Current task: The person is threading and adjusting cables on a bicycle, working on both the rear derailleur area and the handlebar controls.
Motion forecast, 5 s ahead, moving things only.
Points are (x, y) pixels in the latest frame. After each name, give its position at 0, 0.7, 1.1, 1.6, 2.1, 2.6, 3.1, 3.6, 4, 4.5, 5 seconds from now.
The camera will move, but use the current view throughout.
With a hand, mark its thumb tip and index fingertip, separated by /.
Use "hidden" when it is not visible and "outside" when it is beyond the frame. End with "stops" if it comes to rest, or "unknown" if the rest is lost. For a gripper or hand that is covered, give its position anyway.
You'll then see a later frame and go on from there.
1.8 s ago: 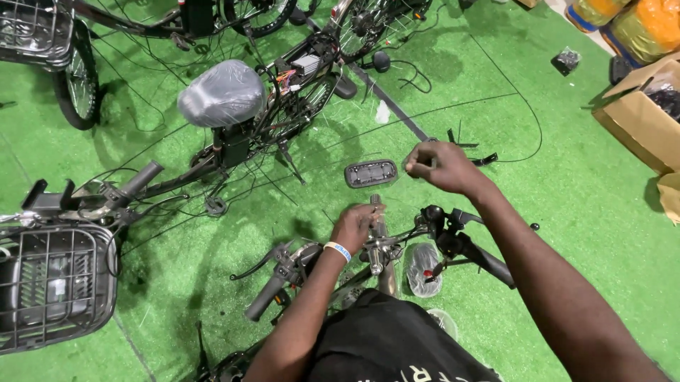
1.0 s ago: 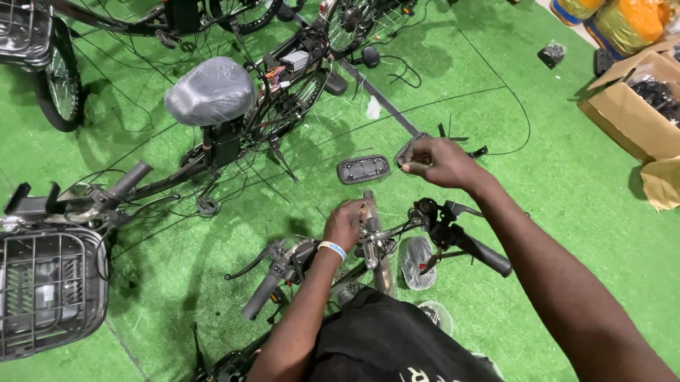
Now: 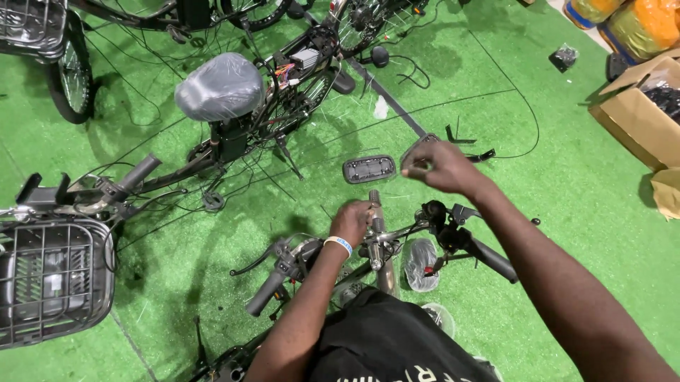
left hand: (369, 212)/(375, 211) (371, 213)/(373, 225) (363, 216)/(371, 210) (363, 214)/(373, 213) (363, 216)/(373, 214) (364, 220)/(373, 213) (371, 217)/(384, 213) (361, 216)/(371, 218) (360, 225)/(373, 217) (362, 218)/(372, 218) (362, 215)/(374, 217)
right hand: (404, 176)/(405, 175) (399, 190)/(396, 189) (390, 193)/(390, 192) (395, 184)/(392, 185) (406, 175)/(406, 178) (402, 184)/(403, 185) (387, 202)/(386, 200) (394, 198)/(392, 197) (389, 200)/(387, 198) (384, 206)/(386, 204) (380, 206)/(382, 206)

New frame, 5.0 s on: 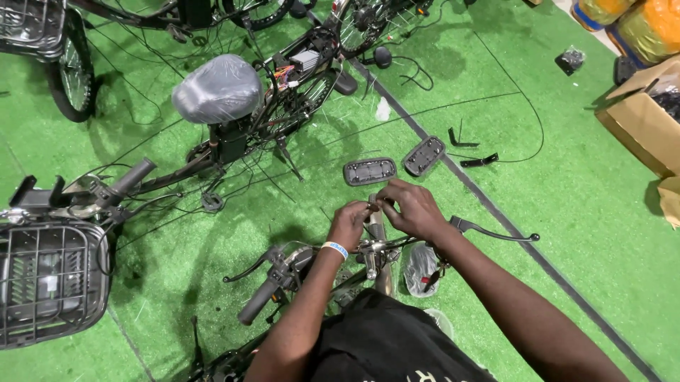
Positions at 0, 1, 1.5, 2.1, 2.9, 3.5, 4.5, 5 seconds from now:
thin black shifter cable: (373, 206) (395, 209) (396, 215) (414, 213) (414, 209) (399, 220) stops
left hand: (362, 213)/(374, 215) (384, 212)/(389, 216) (381, 216)/(392, 219) (398, 213)/(411, 219) (397, 213)/(405, 221) (383, 232)/(396, 224) (387, 225)/(401, 220) (387, 227)/(402, 217)
right hand: (380, 204)/(382, 204) (412, 216)/(406, 212) (410, 222)/(408, 216) (431, 211)/(430, 215) (426, 208)/(425, 211) (412, 223)/(416, 227) (421, 219)/(412, 226) (413, 220)/(411, 225)

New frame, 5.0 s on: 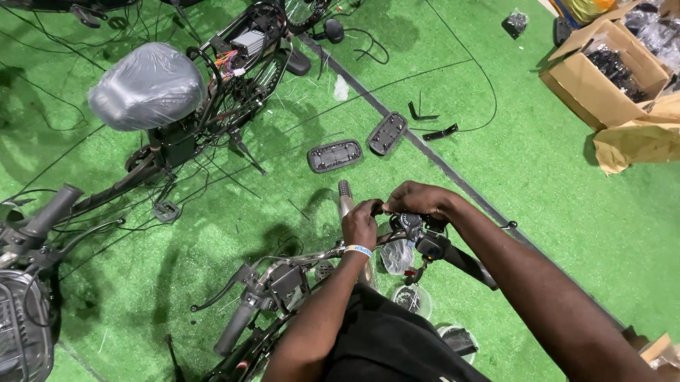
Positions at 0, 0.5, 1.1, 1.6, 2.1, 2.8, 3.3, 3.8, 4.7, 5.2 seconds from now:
thin black shifter cable: (381, 207) (380, 209) (384, 212) (387, 214) (387, 213) (369, 215) (364, 228) (377, 221) (380, 217) (374, 218)
bicycle handlebar with shifter and brake levers: (345, 251) (345, 251) (353, 255) (358, 253) (360, 254) (353, 251) (354, 252) (359, 250) (360, 240) (365, 240)
left hand: (367, 219)/(381, 207) (370, 216)/(380, 208) (390, 210)/(390, 214) (396, 213)/(390, 216) (389, 210)/(389, 215) (363, 223)/(366, 225) (357, 234)/(365, 230) (359, 229)/(368, 224) (302, 285)/(281, 257) (310, 281)/(283, 254)
right hand: (393, 209)/(391, 214) (389, 210)/(393, 213) (421, 222)/(421, 224) (424, 223)/(423, 228) (426, 217)/(427, 219) (360, 266)/(358, 272) (374, 254)/(382, 247) (369, 266)/(374, 258) (375, 256)/(375, 262) (356, 251)/(356, 247)

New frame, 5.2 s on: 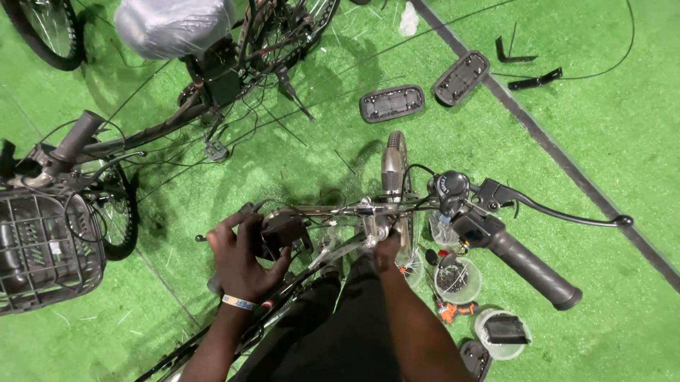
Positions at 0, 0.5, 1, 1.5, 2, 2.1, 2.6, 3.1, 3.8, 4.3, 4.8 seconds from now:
thin black shifter cable: (405, 185) (419, 187) (409, 173) (400, 164) (399, 177) (401, 173) (398, 173) (400, 173) (389, 164) (392, 163) (349, 160)
left hand: (290, 253)/(261, 222) (292, 247)/(262, 215) (287, 249)/(261, 214) (307, 229)/(273, 209) (347, 221)/(341, 204) (348, 220)/(343, 202) (375, 208)/(372, 201) (378, 208)/(374, 206) (369, 164)/(372, 173) (386, 153)/(394, 152) (324, 135)/(330, 127)
right hand: (380, 217)/(382, 213) (370, 242)/(401, 236) (388, 242)/(391, 223) (391, 203)/(395, 193) (393, 200)/(391, 190) (398, 201)/(399, 189) (391, 233)/(394, 225) (432, 224)/(430, 219) (437, 233)/(432, 227) (433, 228)/(428, 223) (423, 237)/(421, 232)

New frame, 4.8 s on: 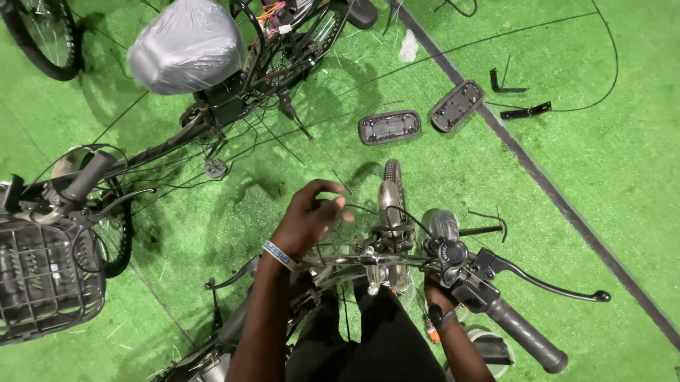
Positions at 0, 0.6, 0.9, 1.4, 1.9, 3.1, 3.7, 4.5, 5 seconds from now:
thin black shifter cable: (356, 207) (311, 205) (441, 317) (554, 238) (603, 237) (557, 84) (483, 198) (426, 205) (609, 113)
left hand: (340, 202)/(345, 191) (259, 149)/(299, 122) (356, 343)/(368, 271) (276, 322)/(289, 334) (382, 336)/(395, 345) (384, 230)/(382, 229) (380, 222)/(381, 225) (405, 241)/(411, 218) (399, 223)/(402, 201)
right hand: (423, 277)/(420, 270) (353, 296)/(346, 320) (673, 246)/outside (528, 229)/(506, 152) outside outside (557, 199)/(547, 188) (482, 210)/(480, 222) outside

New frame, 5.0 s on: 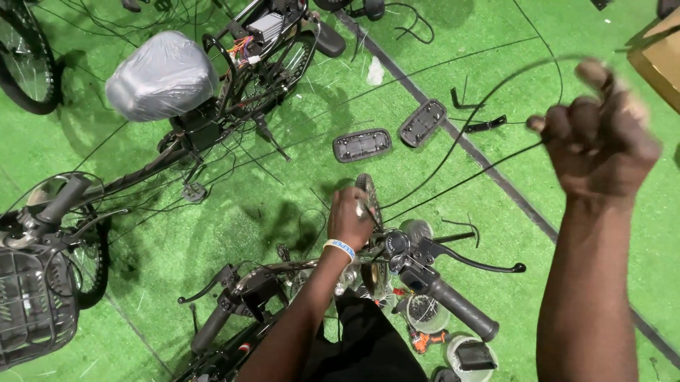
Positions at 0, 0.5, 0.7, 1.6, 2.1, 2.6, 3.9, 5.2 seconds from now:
thin black shifter cable: (510, 106) (524, 117) (475, 140) (347, 215) (344, 216) (334, 208) (340, 188) (344, 195)
bicycle handlebar with shifter and brake levers: (346, 262) (346, 262) (346, 262) (338, 258) (330, 259) (338, 247) (344, 238) (343, 234)
left hand: (363, 220)/(364, 199) (357, 211)/(369, 205) (358, 210)/(367, 206) (337, 241)/(335, 246) (329, 245)/(327, 247) (327, 241)/(321, 245) (335, 236)/(329, 221) (342, 237)/(334, 232)
right hand: (620, 102)/(587, 61) outside (520, 85)/(522, 68) (407, 228)/(413, 213) (388, 233)/(391, 224) (331, 290)/(335, 289) (351, 269)/(351, 267) (347, 285)/(355, 263)

